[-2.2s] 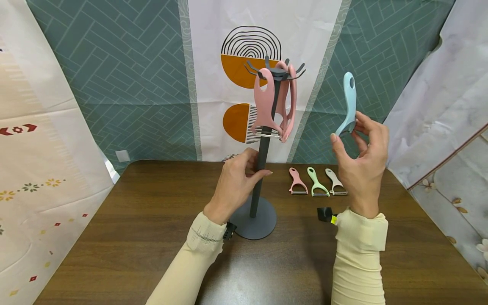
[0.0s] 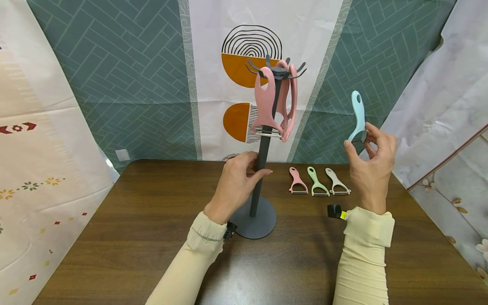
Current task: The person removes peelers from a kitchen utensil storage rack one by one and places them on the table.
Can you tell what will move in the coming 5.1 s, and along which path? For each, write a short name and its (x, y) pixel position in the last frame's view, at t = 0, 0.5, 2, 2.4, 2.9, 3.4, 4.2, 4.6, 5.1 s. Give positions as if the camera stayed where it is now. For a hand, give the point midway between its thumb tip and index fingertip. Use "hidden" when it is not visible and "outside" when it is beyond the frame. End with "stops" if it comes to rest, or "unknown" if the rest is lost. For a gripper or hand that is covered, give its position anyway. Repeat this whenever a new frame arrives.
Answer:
light blue peeler: (359, 120) (358, 124) (363, 134) (365, 137) (365, 140) (367, 143) (368, 149) (368, 151) (370, 155)
right hand: (354, 132) (353, 134) (361, 142) (362, 145) (363, 147) (365, 150) (367, 157) (369, 159) (372, 163)

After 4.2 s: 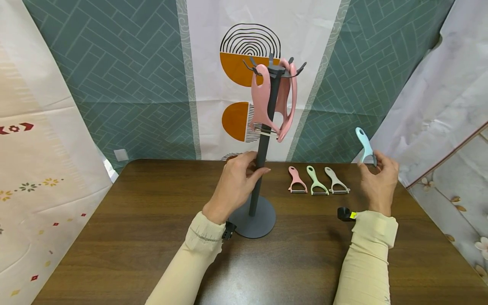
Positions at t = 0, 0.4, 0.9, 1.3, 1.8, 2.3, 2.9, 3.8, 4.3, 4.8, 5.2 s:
light blue peeler: (367, 147) (367, 150) (369, 154) (368, 157) (367, 160) (366, 163) (363, 167) (359, 173) (358, 175) stops
right hand: (366, 156) (368, 158) (371, 161) (369, 164) (368, 168) (368, 170) (366, 174) (363, 181) (361, 183) stops

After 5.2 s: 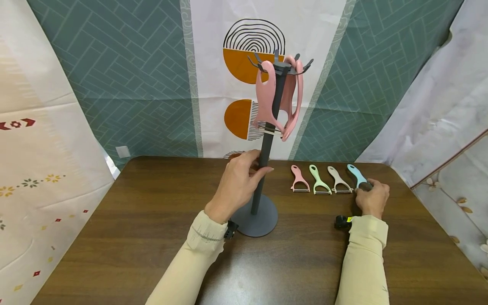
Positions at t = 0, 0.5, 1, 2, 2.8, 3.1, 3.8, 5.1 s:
right hand: (363, 186) (361, 186) (361, 186) (361, 186) (361, 183) (358, 177) (356, 145) (337, 129)

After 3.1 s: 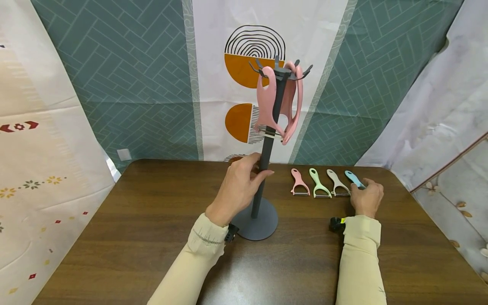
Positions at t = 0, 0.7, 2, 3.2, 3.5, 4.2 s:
right hand: (358, 181) (355, 149) (336, 133) (299, 125) (291, 126) (286, 126)

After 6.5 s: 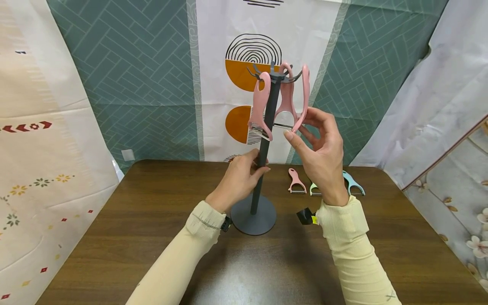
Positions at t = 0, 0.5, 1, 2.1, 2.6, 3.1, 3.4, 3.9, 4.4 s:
pink peeler: (306, 102) (305, 107) (306, 114) (310, 132) (311, 139) (310, 144) (311, 148) (309, 153) (309, 159)
right hand: (293, 121) (294, 125) (295, 132) (300, 146) (301, 153) (302, 158) (302, 161) (300, 166) (301, 173)

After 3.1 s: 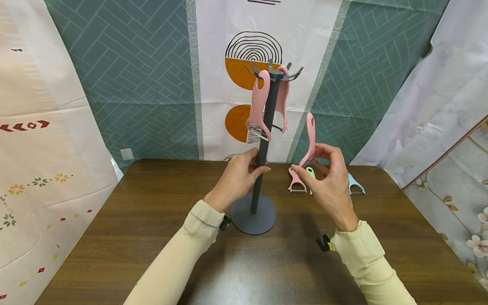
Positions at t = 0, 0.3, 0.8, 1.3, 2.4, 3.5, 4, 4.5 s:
pink peeler: (311, 143) (311, 147) (310, 153) (309, 159) (306, 169) (305, 175) (305, 178) (306, 183)
right hand: (302, 157) (302, 160) (301, 165) (301, 172) (298, 182) (299, 190) (299, 194) (300, 198)

